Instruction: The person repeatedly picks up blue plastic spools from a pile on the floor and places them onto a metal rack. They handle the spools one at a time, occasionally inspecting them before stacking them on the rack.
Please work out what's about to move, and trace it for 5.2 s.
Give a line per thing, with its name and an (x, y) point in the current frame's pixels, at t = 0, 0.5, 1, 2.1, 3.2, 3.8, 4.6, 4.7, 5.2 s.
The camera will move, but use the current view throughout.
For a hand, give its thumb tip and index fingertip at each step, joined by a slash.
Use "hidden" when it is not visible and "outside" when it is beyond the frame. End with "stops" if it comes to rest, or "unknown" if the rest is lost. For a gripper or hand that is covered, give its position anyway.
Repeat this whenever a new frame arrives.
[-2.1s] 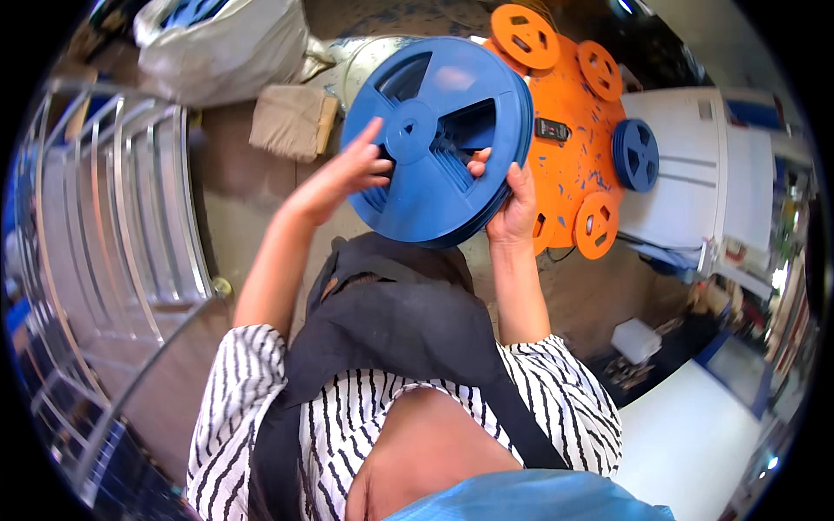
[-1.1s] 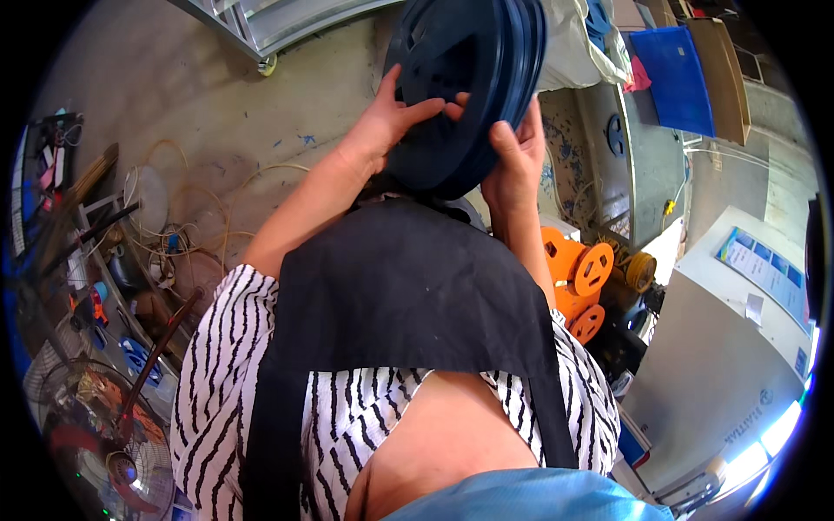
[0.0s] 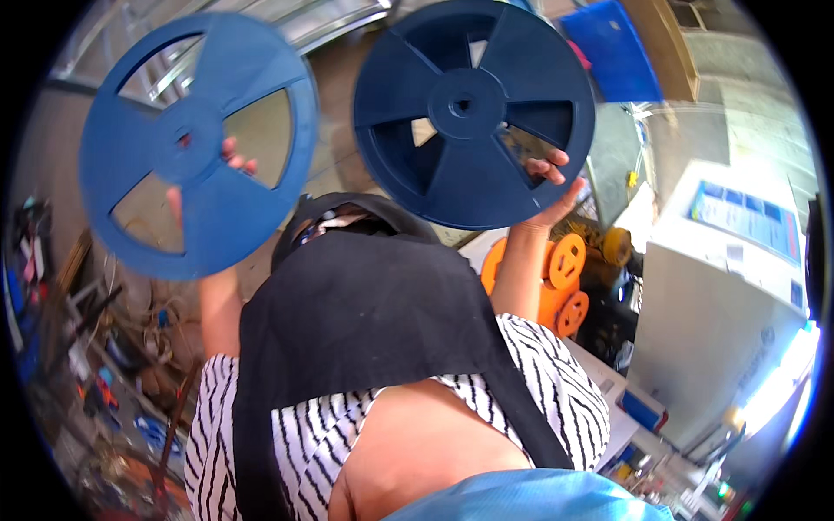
stack of blue plastic spools: (473, 113) (477, 103) (424, 111) (474, 136) (456, 114) (406, 73) outside outside outside
blue plastic spool: (195, 143) (192, 143) (377, 111) (245, 120) (185, 169) hidden hidden hidden hidden
blue plastic spool: (469, 108) (476, 92) (396, 113) (244, 105) (197, 156) hidden hidden hidden hidden
left hand: (167, 196)/(212, 136) (200, 155)/(226, 128) (381, 122)/(377, 96) (211, 145)/(276, 106) (210, 183)/(224, 155) unknown
right hand: (585, 185)/(561, 158) (601, 185)/(584, 155) (410, 183)/(441, 97) (543, 171)/(531, 156) (547, 147)/(529, 128) (455, 58)/(453, 54) outside outside outside

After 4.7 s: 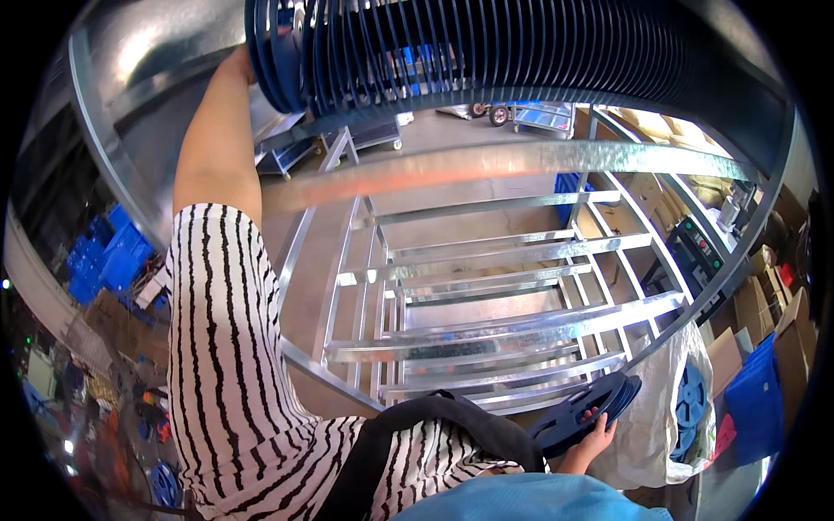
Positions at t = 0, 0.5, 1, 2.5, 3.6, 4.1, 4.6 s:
stack of blue plastic spools: (584, 414) (588, 395) (583, 396) (592, 419) (525, 476) (546, 474) (542, 482)
blue plastic spool: (270, 47) (317, 56) (318, 56) hidden hidden hidden hidden
blue plastic spool: (293, 47) (334, 55) (335, 56) hidden hidden hidden hidden
left hand: (285, 30)/(294, 39) (326, 31)/(340, 45) (327, 28)/(340, 48) unknown
right hand: (606, 412)/(609, 407) (612, 391)/(614, 387) (606, 391)/(609, 387) (643, 457)/(634, 448) (573, 513)/(563, 503) (593, 511)/(588, 498) (586, 520)/(579, 509)

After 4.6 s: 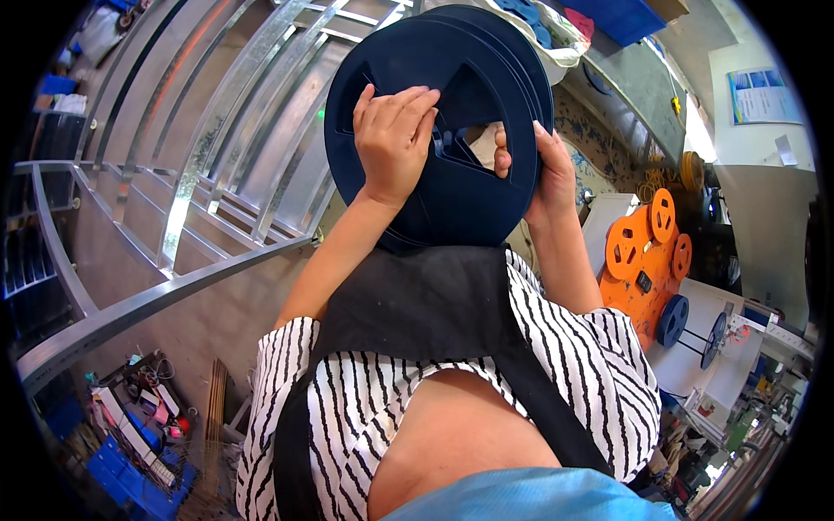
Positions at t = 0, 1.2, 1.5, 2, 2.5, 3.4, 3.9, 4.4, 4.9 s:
stack of blue plastic spools: (439, 128) (437, 116) (425, 102) (417, 91) (406, 102) (423, 131) (436, 110) (426, 106) (415, 147)
left hand: (429, 106)/(434, 97) (320, 120)/(318, 122) (279, 170)/(272, 168) (297, 166)/(283, 155) (381, 45)/(332, 14) (405, 34)/outside (288, 141)/(277, 121) (366, 140)/(371, 128) (418, 53)/(416, 9)
right hand: (535, 120)/(514, 117) (549, 108)/(523, 107) (555, 100)/(531, 96) (546, 96)/(525, 93) (502, 100)/(474, 98) (528, 122)/(500, 126) (551, 110)/(525, 109) (540, 97)/(510, 94) (526, 124)/(502, 136)

